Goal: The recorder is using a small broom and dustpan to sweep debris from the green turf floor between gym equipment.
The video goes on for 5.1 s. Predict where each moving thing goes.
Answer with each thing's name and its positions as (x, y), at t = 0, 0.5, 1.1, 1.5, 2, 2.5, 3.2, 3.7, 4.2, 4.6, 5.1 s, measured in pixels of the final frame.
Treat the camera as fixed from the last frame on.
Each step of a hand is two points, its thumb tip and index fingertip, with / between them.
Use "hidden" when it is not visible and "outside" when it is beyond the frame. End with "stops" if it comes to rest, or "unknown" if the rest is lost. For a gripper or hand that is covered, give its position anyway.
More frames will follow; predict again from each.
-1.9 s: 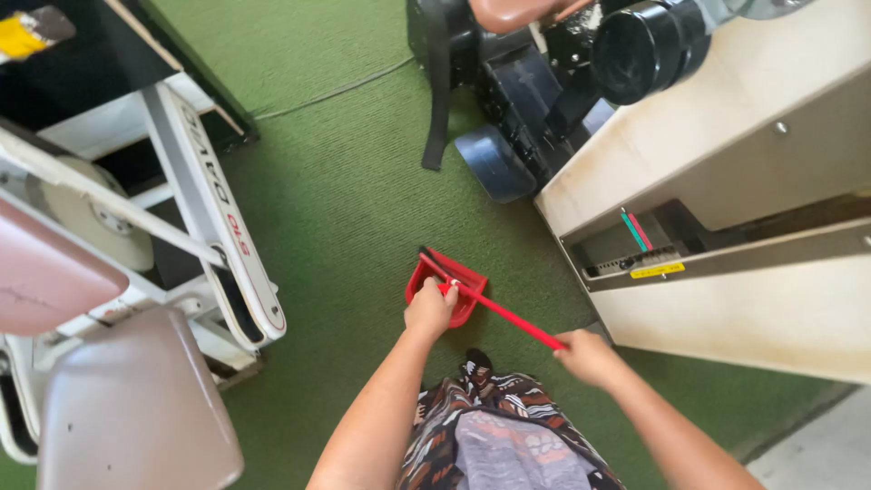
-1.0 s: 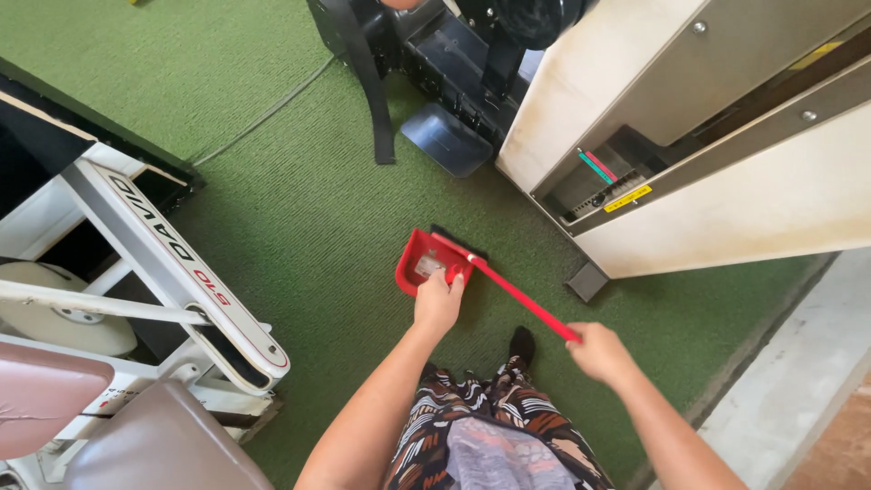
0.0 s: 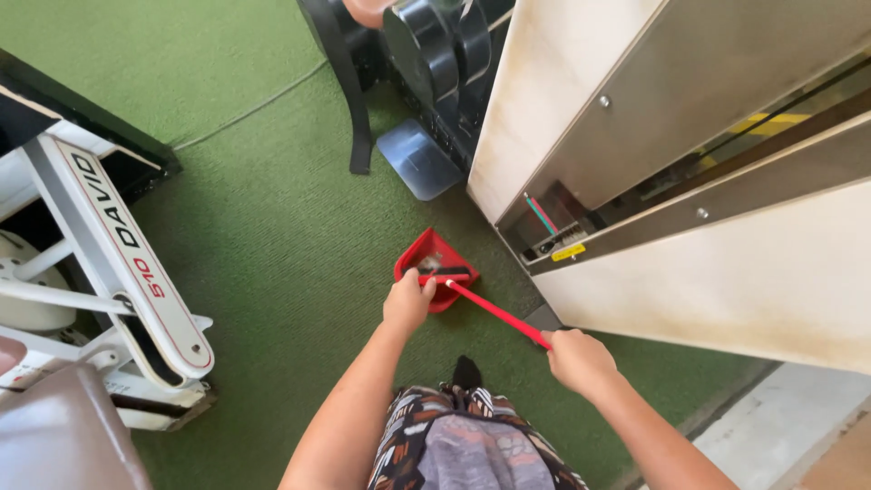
red dustpan: (434, 268) (438, 268) (434, 264) (422, 259) (417, 268) (401, 294) (440, 344) (463, 343) (443, 340) (411, 336) (353, 315)
small red broom: (487, 305) (474, 234) (504, 237) (448, 214) (487, 238) (493, 327) (549, 355) (546, 374) (532, 342) (457, 360) (451, 317)
left hand: (435, 280)/(419, 286) (430, 286)/(416, 292) (410, 307)/(400, 319) (405, 296)/(404, 310) (409, 300)/(406, 309) (407, 336)/(404, 347) (448, 357)/(445, 364) (478, 361)/(467, 371) (441, 362)/(428, 369) (404, 347)/(395, 354) (344, 323)/(348, 325)
right hand: (553, 353)/(542, 339) (522, 270)/(523, 268) (574, 280)/(564, 265) (508, 252)/(504, 243) (551, 297)/(543, 276) (529, 400)/(531, 387) (580, 426)/(582, 420) (609, 441)/(603, 431) (543, 413)/(543, 413) (471, 437)/(476, 431) (478, 401)/(485, 394)

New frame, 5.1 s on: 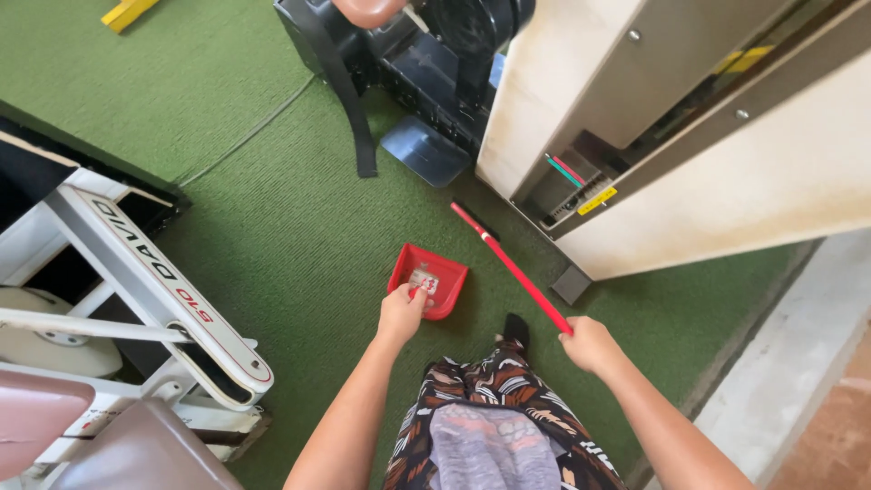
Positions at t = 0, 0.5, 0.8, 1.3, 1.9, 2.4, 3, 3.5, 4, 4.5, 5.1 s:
red dustpan: (427, 280) (439, 235) (447, 226) (443, 227) (434, 225) (430, 227) (404, 249) (361, 280) (305, 303) (298, 301) (330, 232)
small red broom: (514, 269) (517, 221) (530, 213) (494, 228) (497, 194) (499, 213) (468, 276) (463, 250) (368, 306) (365, 281) (407, 191)
left hand: (422, 289)/(423, 292) (444, 255)/(438, 269) (449, 239)/(442, 254) (439, 244)/(431, 258) (435, 238)/(429, 252) (433, 233)/(427, 245) (425, 259)/(419, 270) (342, 299)/(341, 315) (309, 304)/(311, 314) (296, 303)/(297, 319) (333, 254)/(335, 269)
right hand: (560, 339)/(563, 332) (541, 261)/(549, 262) (581, 253)/(586, 262) (542, 274)/(538, 268) (537, 232)/(537, 233) (581, 230)/(572, 233) (516, 325)/(520, 326) (519, 287)/(521, 282) (409, 348)/(420, 345) (434, 296)/(437, 288) (445, 221)/(452, 221)

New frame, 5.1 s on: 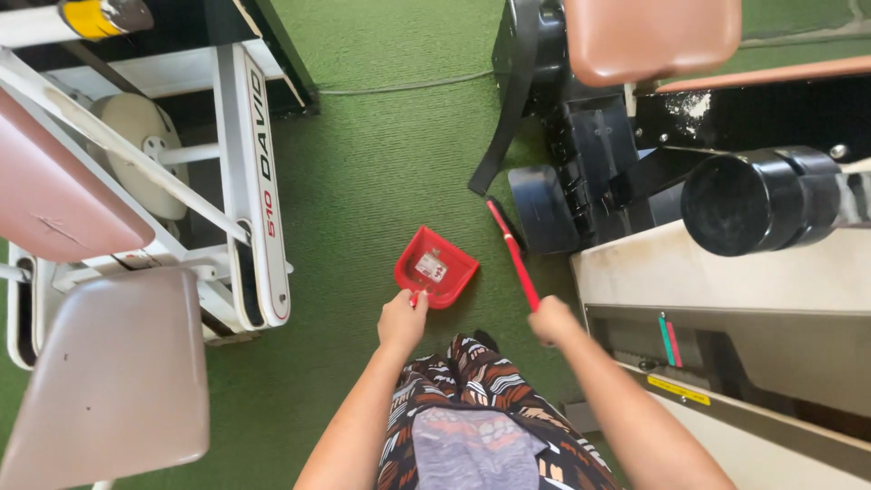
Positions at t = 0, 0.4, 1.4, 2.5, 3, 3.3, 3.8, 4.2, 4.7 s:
red dustpan: (434, 268) (441, 268) (430, 253) (344, 230) (336, 221) (323, 223) (296, 234) (314, 219) (336, 197)
small red broom: (519, 264) (476, 278) (482, 271) (487, 259) (392, 264) (410, 255) (371, 249) (379, 202) (424, 131)
left hand: (424, 293)/(415, 302) (430, 274)/(421, 289) (435, 260)/(427, 272) (334, 233)/(337, 246) (332, 230)/(324, 240) (306, 233)/(302, 249) (287, 251)/(290, 267) (293, 234)/(299, 250) (322, 227)/(330, 244)
right hand: (535, 317)/(540, 320) (540, 322)/(538, 317) (556, 314)/(551, 307) (510, 320)/(512, 328) (398, 323)/(403, 330) (451, 307)/(451, 311) (392, 296)/(397, 302) (444, 221)/(445, 227) (451, 172)/(456, 172)

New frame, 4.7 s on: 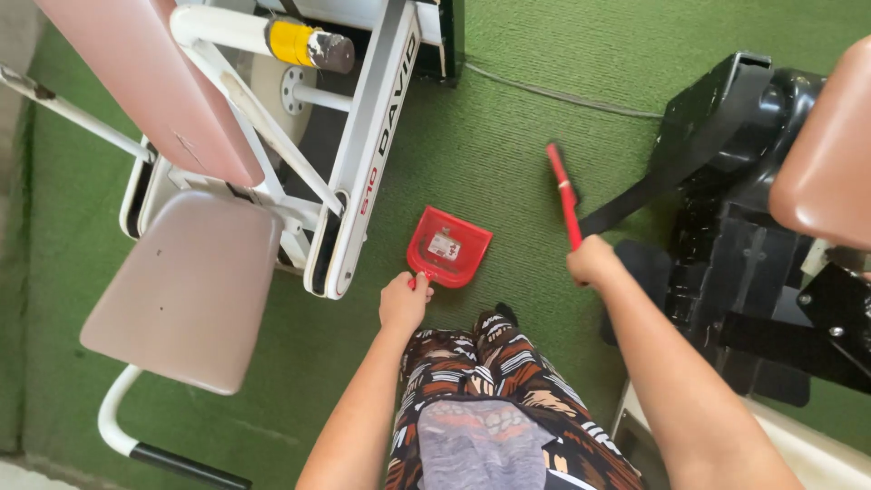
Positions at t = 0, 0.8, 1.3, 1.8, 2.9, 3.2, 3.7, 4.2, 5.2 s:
red dustpan: (448, 248) (435, 259) (421, 257) (419, 248) (473, 143) (472, 141) (463, 141) (454, 142) (463, 144)
small red broom: (568, 204) (531, 222) (465, 282) (489, 252) (607, 65) (529, 162) (574, 64) (512, 163) (518, 171)
left hand: (422, 274)/(421, 292) (421, 272)/(419, 286) (418, 269)/(416, 283) (396, 252)/(404, 265) (447, 170)/(446, 190) (450, 160)/(452, 178) (447, 162)/(448, 181) stops
right hand: (574, 262)/(579, 262) (582, 275)/(581, 279) (489, 351)/(492, 346) (538, 306)/(533, 313) (626, 111)/(629, 114) (576, 223)/(577, 212) (646, 92)/(646, 98) (578, 206)/(569, 195) (603, 212)/(589, 198)

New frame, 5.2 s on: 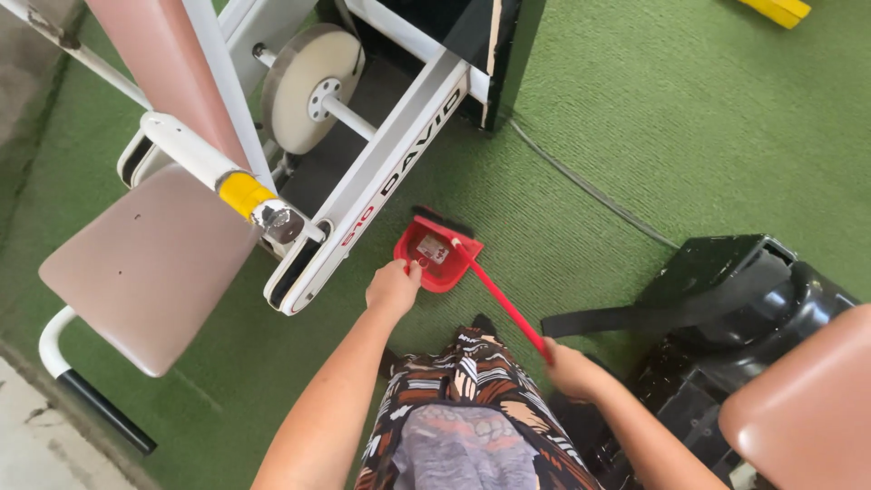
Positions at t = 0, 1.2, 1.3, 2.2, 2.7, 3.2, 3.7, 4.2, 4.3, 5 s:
red dustpan: (437, 253) (416, 283) (418, 283) (607, 274) (620, 270) (619, 268) (603, 264) (573, 244) (570, 237) (557, 154)
small red broom: (490, 284) (474, 342) (494, 340) (625, 334) (737, 277) (633, 311) (702, 289) (597, 280) (615, 279) (587, 251)
left hand: (416, 263)/(409, 276) (421, 306)/(411, 312) (422, 310)/(416, 320) (605, 289)/(584, 290) (601, 278)/(578, 283) (600, 275)/(577, 283) (592, 274)/(572, 287) (556, 231)/(539, 242) (551, 212)/(537, 225) (546, 170)/(529, 180)
right hand: (548, 364)/(544, 341) (502, 431)/(510, 411) (528, 435)/(530, 418) (639, 405)/(631, 402) (720, 345)/(724, 338) (649, 391)/(647, 382) (692, 354)/(683, 355) (609, 353)/(599, 350) (649, 360)/(638, 350) (558, 304)/(562, 309)

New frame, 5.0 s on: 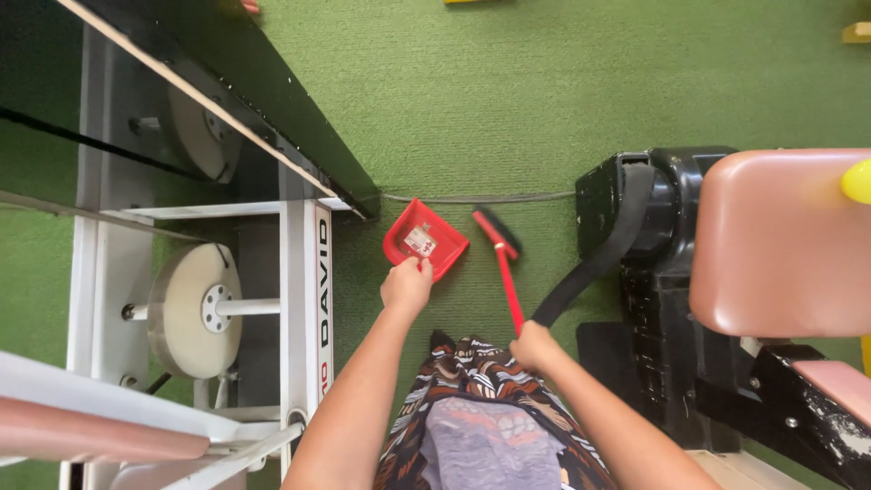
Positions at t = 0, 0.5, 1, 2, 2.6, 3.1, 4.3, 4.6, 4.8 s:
red dustpan: (425, 241) (414, 237) (408, 237) (434, 229) (477, 219) (473, 212) (418, 244) (385, 253) (355, 261)
small red broom: (508, 279) (550, 265) (501, 270) (521, 240) (592, 118) (526, 233) (483, 248) (461, 205) (431, 192)
left hand: (426, 261)/(420, 273) (415, 243)/(414, 255) (415, 237)/(412, 246) (424, 238)/(423, 253) (462, 227)/(460, 240) (450, 230)/(453, 245) (399, 276)/(404, 292) (358, 291)/(365, 308) (354, 287)/(358, 302)
right hand: (519, 337)/(526, 337) (616, 323)/(604, 314) (514, 332)/(518, 332) (542, 258)/(547, 259) (635, 132)/(638, 139) (567, 259)/(559, 260) (542, 262)/(528, 256) (504, 213)/(511, 215) (467, 227)/(467, 230)

